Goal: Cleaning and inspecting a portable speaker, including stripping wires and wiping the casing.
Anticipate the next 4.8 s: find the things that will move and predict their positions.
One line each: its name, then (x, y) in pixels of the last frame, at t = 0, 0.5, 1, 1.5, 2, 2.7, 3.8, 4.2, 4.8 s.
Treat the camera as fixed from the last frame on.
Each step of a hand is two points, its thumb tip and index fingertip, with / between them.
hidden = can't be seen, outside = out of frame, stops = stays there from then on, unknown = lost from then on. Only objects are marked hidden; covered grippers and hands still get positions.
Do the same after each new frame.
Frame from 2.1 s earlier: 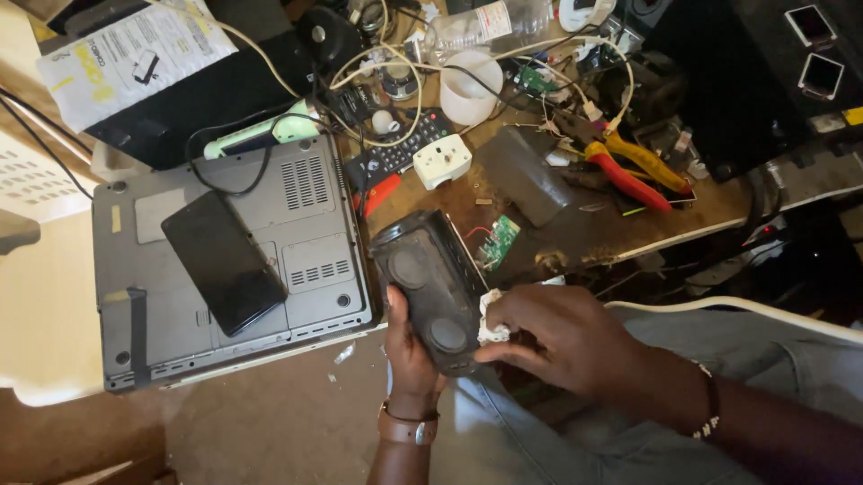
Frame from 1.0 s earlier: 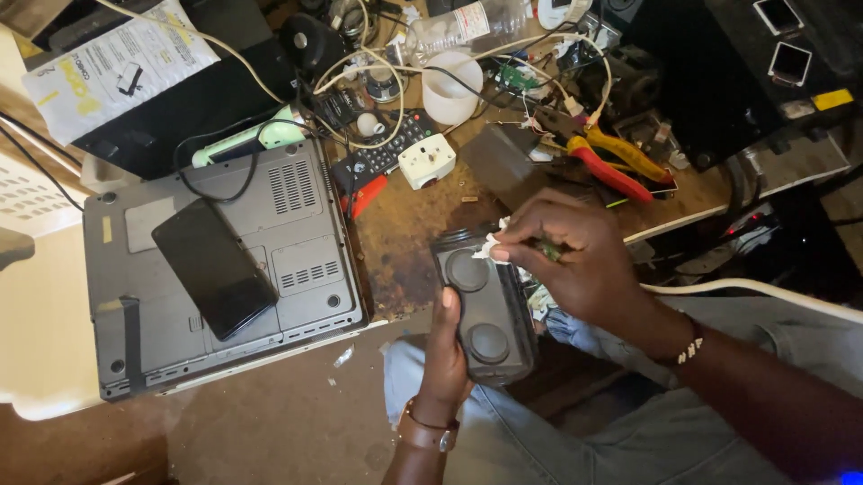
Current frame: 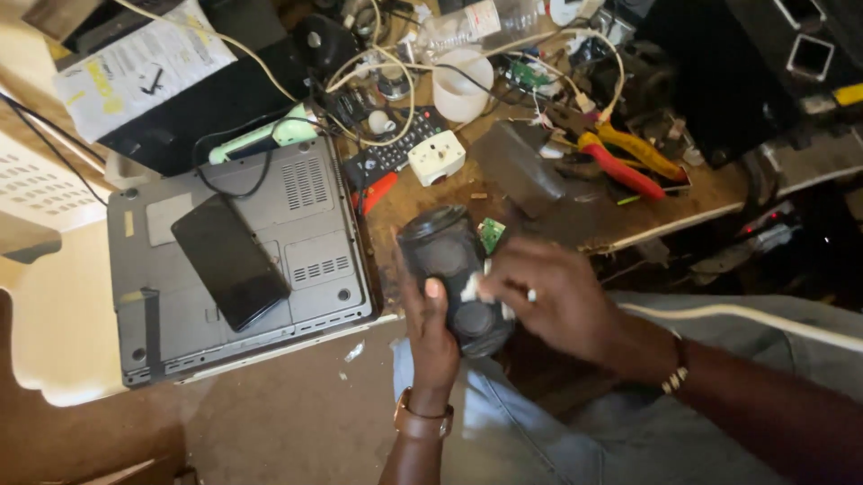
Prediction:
black portable speaker: (456, 280) (489, 296) (482, 293) (445, 289) (404, 254) (402, 215) (387, 228) stops
curved dark speaker grille: (520, 168) (520, 168) (520, 168) (520, 168) (517, 167) (552, 128) (486, 304) (487, 307) (517, 328)
crumpled white tissue: (476, 287) (478, 259) (496, 279) (510, 261) (550, 149) (617, 140) (543, 296) (492, 313) (494, 279)
small green circuit board: (491, 234) (488, 232) (485, 230) (483, 228) (445, 212) stops
left hand: (430, 279)/(394, 233) (477, 297)/(426, 240) (475, 301)/(416, 248) (423, 309)/(367, 253) (363, 252)/(357, 222) (379, 201)/(376, 202) (439, 302)/(490, 277) (448, 297)/(491, 270) (477, 303)/(487, 255)
right hand: (480, 290)/(483, 293) (488, 266)/(487, 266) (488, 250)/(508, 258) (518, 225)/(531, 236) (541, 189)/(561, 156) (596, 134)/(586, 100) (564, 305)/(519, 286) (492, 339)/(480, 296) (511, 296)/(494, 280)

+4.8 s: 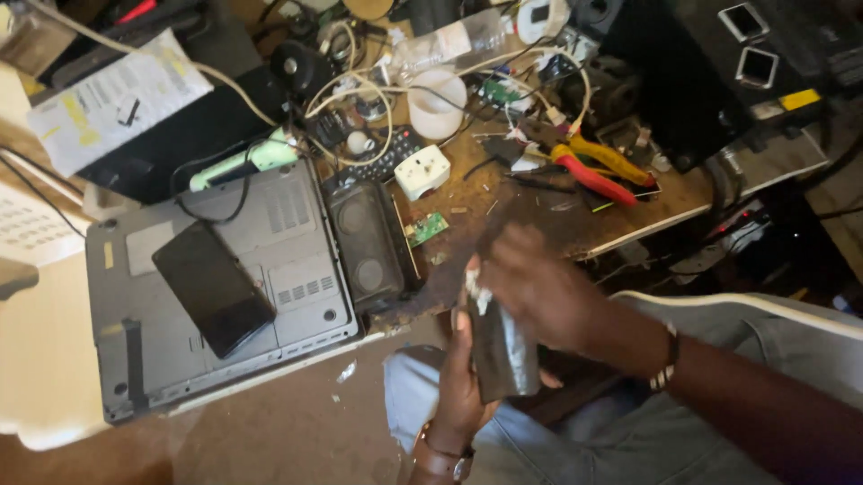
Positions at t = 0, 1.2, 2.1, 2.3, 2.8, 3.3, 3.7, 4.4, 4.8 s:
curved dark speaker grille: (502, 337) (497, 337) (481, 342) (480, 327) (456, 310) (457, 314) (456, 315) (498, 324) (499, 335)
crumpled white tissue: (477, 290) (457, 294) (450, 300) (462, 319) (467, 358) (475, 357) (483, 358) (478, 260) (467, 279)
left hand: (462, 315)/(470, 266) (453, 314)/(475, 274) (426, 316)/(468, 278) (437, 315)/(474, 280) (419, 302)/(429, 250) (425, 305)/(434, 255) (421, 312)/(428, 257) (463, 319)/(466, 261) (457, 316)/(492, 302)
right hand: (494, 306)/(477, 291) (478, 314)/(486, 311) (483, 334)/(455, 305) (477, 351)/(464, 329) (473, 383)/(489, 377) (488, 362)/(483, 354) (495, 361)/(498, 363) (500, 277)/(502, 289) (484, 304)/(489, 318)

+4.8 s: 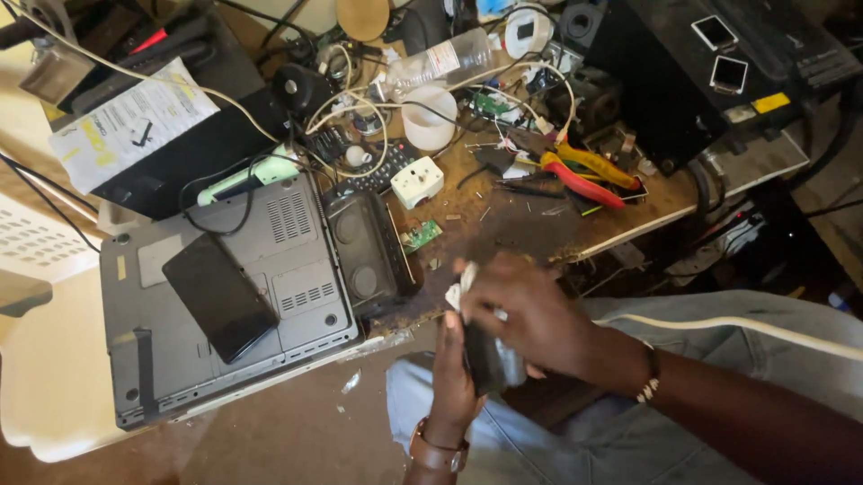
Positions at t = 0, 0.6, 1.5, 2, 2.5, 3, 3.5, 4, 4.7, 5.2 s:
black portable speaker: (368, 252) (368, 252) (368, 252) (368, 252) (378, 243) (377, 235) (395, 255) (396, 274) stops
curved dark speaker grille: (489, 337) (449, 314) (489, 325) (445, 333) (494, 210) (472, 211) (498, 219) stops
crumpled white tissue: (461, 286) (463, 356) (503, 264) (474, 139) stops
left hand: (448, 319)/(482, 306) (419, 320)/(449, 295) (470, 328)/(477, 269) (422, 352)/(394, 278) (433, 280)/(349, 264) (420, 261)/(353, 268) (437, 281)/(359, 258) (451, 317)/(363, 276) stops
right hand: (473, 307)/(477, 320) (459, 369)/(459, 363) (513, 256)/(512, 260) (491, 323)/(511, 341) (501, 230)/(508, 232) (502, 251)/(475, 228) (548, 205)/(528, 176) (558, 192)/(541, 188) (470, 404)/(466, 402) (510, 378)/(494, 373)

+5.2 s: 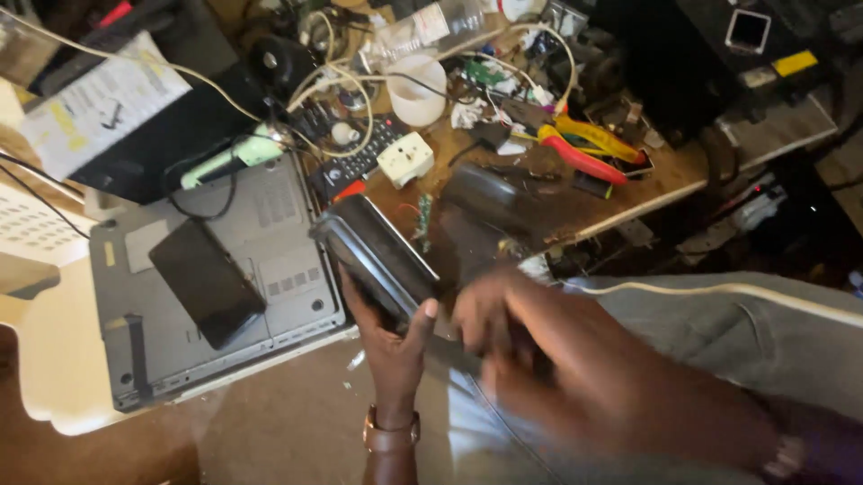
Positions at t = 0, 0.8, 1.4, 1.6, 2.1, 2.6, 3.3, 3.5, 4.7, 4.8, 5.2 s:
black portable speaker: (376, 259) (377, 275) (372, 280) stops
crumpled white tissue: (467, 115) (467, 115) (467, 115) (467, 115) (467, 115) (458, 119) (418, 295) (410, 292) (454, 244) (454, 234) (458, 234)
left hand: (431, 303)/(343, 265) (444, 303)/(316, 277) (446, 301)/(314, 284) (442, 301)/(316, 283) (445, 300)/(315, 284) (448, 302)/(312, 285) (448, 312)/(312, 288) (442, 308)/(305, 286) (446, 306)/(309, 288) stops
right hand: (497, 371)/(480, 366) (461, 342)/(456, 317) (461, 334)/(466, 332) (449, 327)/(448, 326) (463, 326)/(457, 332) (454, 144)/(466, 124) (428, 280)/(411, 262) (421, 308)/(415, 302) (459, 263)/(454, 246) (458, 268)/(460, 252) (455, 239)/(448, 230)

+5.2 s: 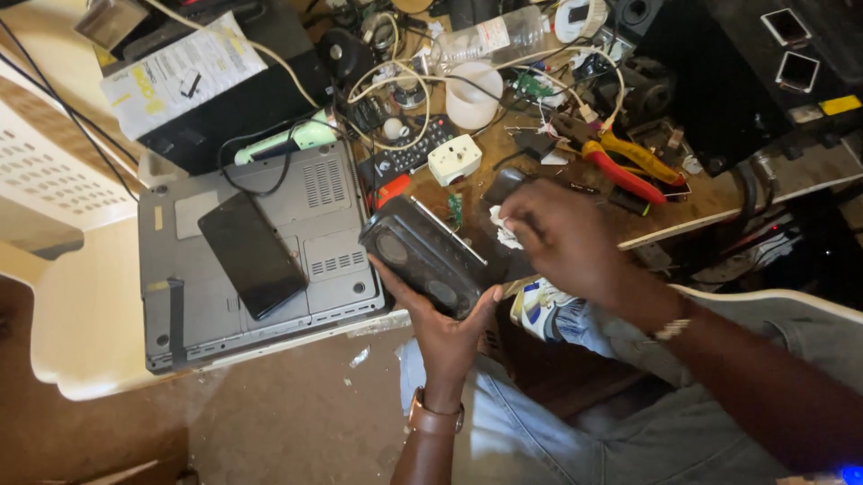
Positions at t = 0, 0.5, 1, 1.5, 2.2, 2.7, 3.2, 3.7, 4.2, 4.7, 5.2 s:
black portable speaker: (426, 257) (425, 254) (429, 253) (430, 258) (434, 260) (438, 253) (447, 263) (429, 280) stops
crumpled white tissue: (506, 228) (465, 290) (456, 280) (406, 226) (391, 228) (435, 264) (477, 279) (451, 296) (448, 284) (430, 274) (415, 277)
left hand: (497, 293)/(364, 259) (503, 298)/(369, 257) (484, 291)/(366, 252) (495, 294)/(372, 253) (500, 295)/(377, 251) (497, 302)/(381, 253) (414, 310)/(385, 237) (381, 282)/(419, 242) (400, 275)/(410, 240) (410, 275)/(411, 238) (399, 281)/(418, 253)
right hand: (510, 228)/(503, 220) (466, 317)/(468, 286) (465, 280)/(469, 277) (415, 224)/(423, 224) (413, 222)/(421, 215) (452, 268)/(451, 194) (475, 290)/(457, 252) (459, 295)/(456, 236) (459, 277)/(458, 256) (442, 284)/(432, 272) (428, 275)/(431, 278)

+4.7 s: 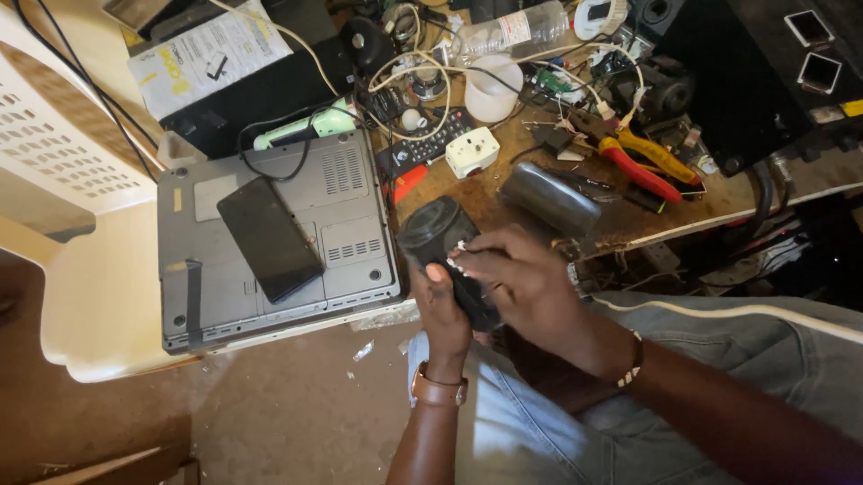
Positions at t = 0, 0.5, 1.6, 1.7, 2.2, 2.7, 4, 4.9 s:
crumpled white tissue: (458, 256) (446, 257) (457, 243) (440, 276) (413, 248) (432, 232) (475, 272) (485, 325)
thin metal pick tool: hidden hidden (473, 268) (468, 270) (443, 279) (461, 261) hidden hidden
left hand: (430, 262)/(430, 227) (418, 268)/(437, 242) (406, 260)/(448, 244) (401, 256)/(440, 239) (398, 245)/(442, 247) (411, 256)/(442, 235) (395, 255)/(424, 224) (408, 269)/(426, 229)
right hand: (464, 270)/(455, 258) (451, 261)/(454, 264) (468, 266)/(463, 259) (459, 291)/(461, 285) (422, 255)/(418, 254) (450, 232)/(443, 236) (483, 270)/(490, 275) (501, 326)/(475, 323)

